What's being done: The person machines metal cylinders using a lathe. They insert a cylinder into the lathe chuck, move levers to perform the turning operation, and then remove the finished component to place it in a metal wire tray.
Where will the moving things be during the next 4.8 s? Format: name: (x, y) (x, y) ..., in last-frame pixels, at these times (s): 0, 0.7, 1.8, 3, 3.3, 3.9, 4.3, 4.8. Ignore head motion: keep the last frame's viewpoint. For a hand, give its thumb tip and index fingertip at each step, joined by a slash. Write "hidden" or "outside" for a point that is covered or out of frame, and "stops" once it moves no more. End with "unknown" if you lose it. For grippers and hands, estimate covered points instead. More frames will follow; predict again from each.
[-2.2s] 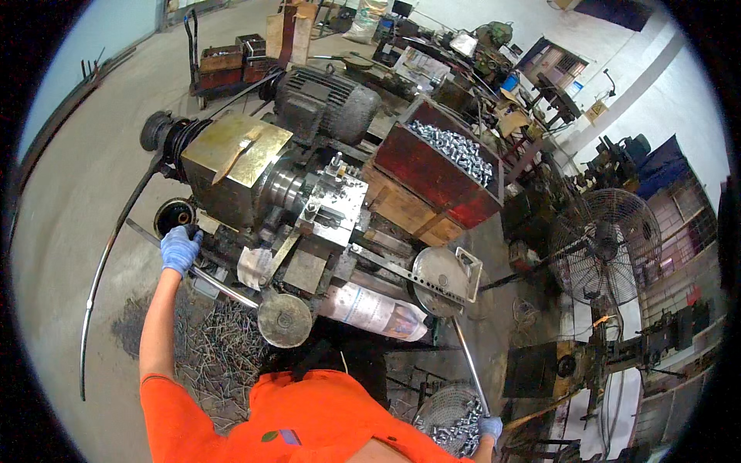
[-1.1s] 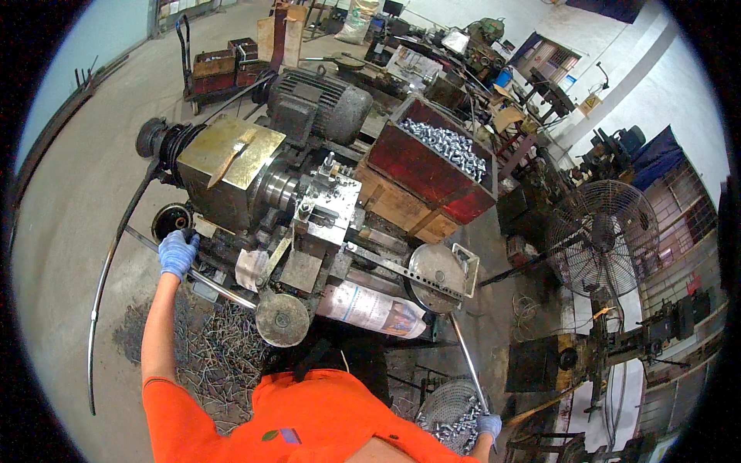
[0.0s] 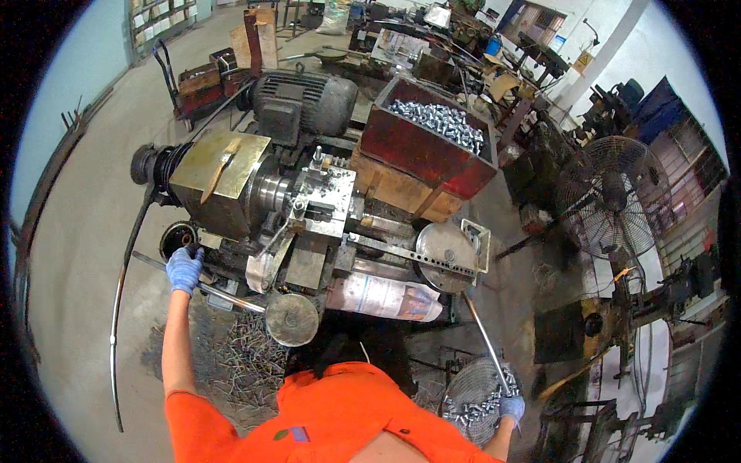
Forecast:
long curved chuck lever: (123, 282) (123, 282) (123, 282) (123, 282) (123, 282) (123, 282) (116, 291) (142, 290)
straight steel feed lever: (487, 344) (486, 347) (485, 346) (515, 269) stops
left hand: (200, 250)/(193, 248) (199, 250)/(191, 249) (197, 250)/(191, 248) (198, 296)/(191, 294) (224, 286)/(214, 284) (197, 303)/(193, 298) (110, 316)/(104, 321) (150, 324)/(138, 323)
right hand: (504, 396)/(511, 398) (502, 401)/(509, 401) (497, 398)/(505, 401) (471, 326)/(484, 322) (464, 335)/(473, 336) (407, 251)/(415, 248) (263, 219)/(282, 207) (267, 214)/(286, 204)

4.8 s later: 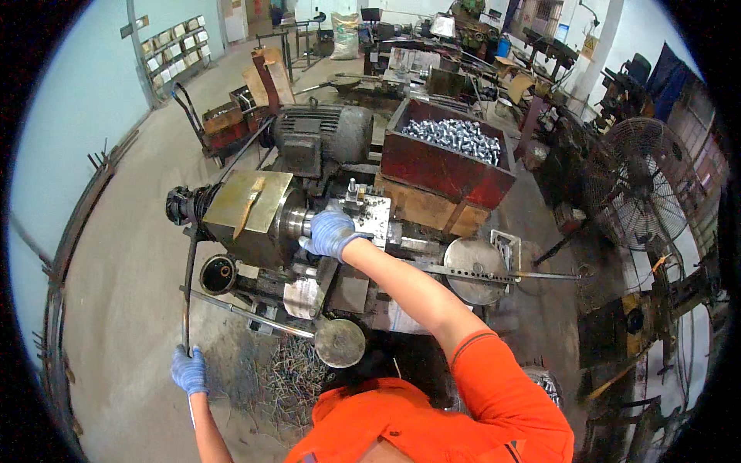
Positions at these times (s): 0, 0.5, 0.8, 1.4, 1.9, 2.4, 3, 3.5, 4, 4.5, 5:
wooden-handled brush: (249, 206) (249, 206) (249, 206) (323, 235) (254, 219) hidden hidden (241, 208) stops
long curved chuck lever: (186, 318) (183, 309) (181, 343) (181, 343) (181, 343) (181, 343) (181, 343) (181, 343) (181, 343) (178, 339) (144, 318)
small metal cylinder: hidden hidden hidden hidden hidden hidden (480, 416) (515, 333) (320, 222) (306, 220) (324, 214)
left hand: (194, 349)/(182, 349) (196, 307)/(184, 300) (238, 225)/(223, 209) (317, 248)/(315, 242) (247, 230)/(243, 223) (183, 233)/(184, 229) (256, 270)/(251, 260) (226, 282)/(222, 273) (167, 344)/(161, 340) (191, 354)/(183, 356) (141, 334)/(141, 333)
right hand: (303, 243)/(321, 232) (428, 151)/(440, 131) (444, 243)/(451, 223) (484, 297)/(489, 290) (502, 313)/(507, 310) (530, 386)/(532, 392) (484, 411)/(496, 418) (513, 333)/(510, 334) (314, 241)/(326, 228) (286, 220)/(311, 217) (298, 227)/(314, 225)

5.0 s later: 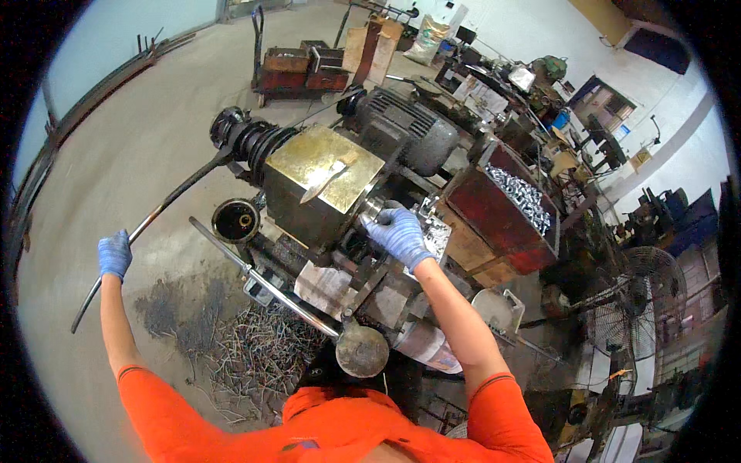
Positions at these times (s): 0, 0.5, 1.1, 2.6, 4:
long curved chuck lever: (138, 230) (150, 246) stops
straight steel feed lever: (535, 347) (535, 347) (529, 347) (493, 405) (486, 406)
lathe tool slide block: (431, 237) (431, 237) (403, 241) (391, 233) (380, 227)
left hand: (122, 242)/(122, 241) (215, 266)/(207, 266) (232, 275)/(227, 265) (255, 233)/(248, 229) (250, 231)/(241, 226)
right hand: (364, 222)/(377, 226) (441, 258)/(449, 251) (520, 351)/(531, 348) (493, 455)/(497, 459) (488, 452)/(491, 460)

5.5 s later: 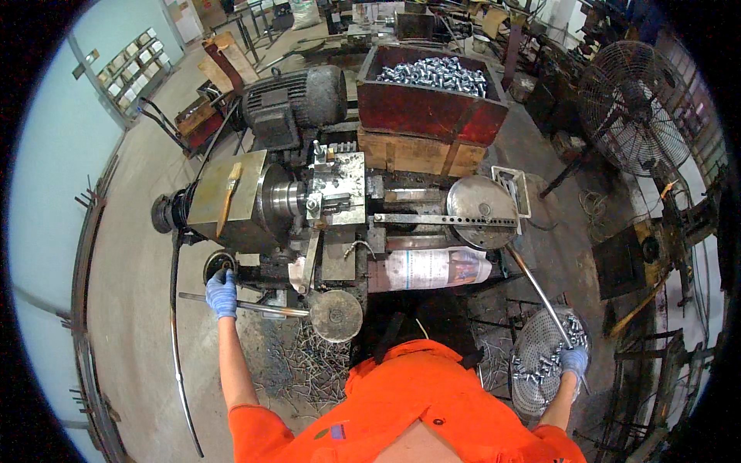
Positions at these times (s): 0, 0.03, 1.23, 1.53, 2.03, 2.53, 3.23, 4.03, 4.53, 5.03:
long curved chuck lever: (174, 336) (174, 336) (174, 336) (174, 336) (174, 336) (174, 336) (174, 336) (174, 336) (173, 351) (196, 338)
straight steel feed lever: (543, 296) (543, 296) (540, 281) (566, 239) (573, 238) stops
left hand: (229, 272)/(226, 272) (229, 272)/(226, 272) (227, 277)/(224, 278) (233, 273)/(228, 274) (237, 271)/(232, 276) (205, 297)/(208, 294) (274, 315)/(270, 313) (239, 324)/(239, 322) (174, 343)/(173, 349) (209, 340)/(195, 340)
right hand: (566, 350)/(574, 351) (566, 350)/(574, 351) (548, 300)/(560, 295) (565, 238)/(578, 236) (470, 254)/(474, 241) (432, 292)/(441, 272) (448, 301)/(453, 292) (331, 244)/(338, 242) (298, 213)/(309, 202) (289, 213)/(306, 196)

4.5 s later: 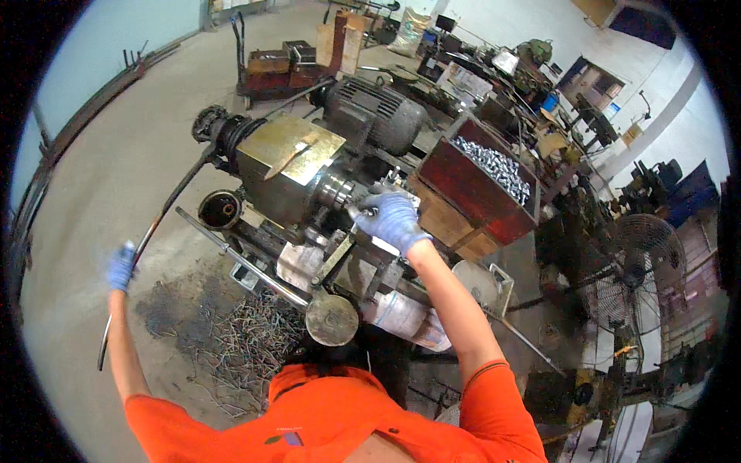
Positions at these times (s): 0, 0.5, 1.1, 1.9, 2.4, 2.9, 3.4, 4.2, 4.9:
wooden-handled brush: (291, 156) (291, 156) (291, 156) (335, 202) hidden hidden hidden (304, 153) (304, 153)
long curved chuck lever: (138, 251) (176, 257) stops
small metal cylinder: hidden hidden hidden hidden hidden (439, 447) (466, 358) (381, 285) (357, 201)
left hand: (141, 244)/(135, 248) (182, 266)/(168, 256) (288, 175)/(276, 145) (325, 208)/(322, 200) (265, 159)/(257, 135) (284, 235)/(282, 224) (340, 244)/(342, 237) (380, 278)/(373, 280) (158, 274)/(150, 263)
right hand: (359, 213)/(368, 209) (341, 206)/(361, 202) (455, 235)/(465, 221) (465, 334)/(470, 332) (505, 391)/(505, 397) (437, 442)/(445, 443) (453, 370)/(457, 366) (365, 307)/(372, 296) (343, 216)/(362, 207)

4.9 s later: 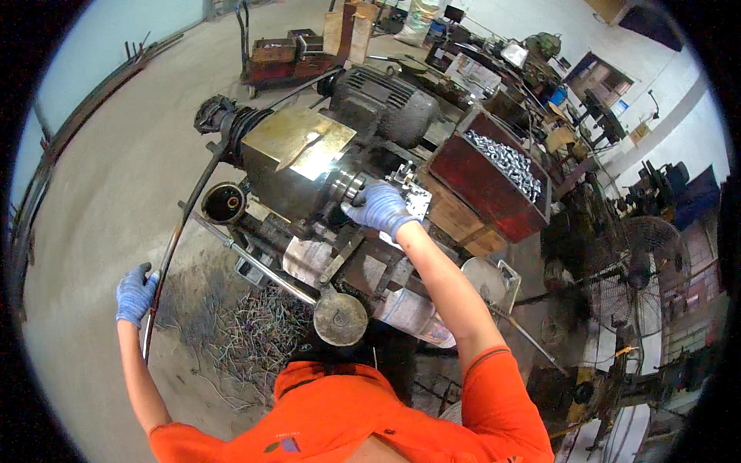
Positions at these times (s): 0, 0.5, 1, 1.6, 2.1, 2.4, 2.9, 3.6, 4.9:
long curved chuck lever: (163, 272) (141, 245) (147, 241) stops
straight steel feed lever: (537, 345) (537, 345) (537, 345) (540, 348) (525, 354) (503, 375) (497, 380) stops
lathe tool slide block: (409, 204) (409, 204) (409, 204) (390, 213) (380, 210) stops
left hand: (158, 275)/(149, 264) (140, 259)/(137, 256) (171, 233)/(167, 229) (224, 257)/(219, 254) (236, 218)/(231, 216) (246, 219)/(238, 219) stops
right hand: (346, 212)/(365, 202) (341, 211)/(363, 207) (380, 211)/(391, 213) (518, 328)/(526, 327) (520, 356)/(527, 360) (506, 415)/(510, 421) (498, 432)/(503, 436) (498, 432)/(503, 437) (490, 433)/(499, 439)

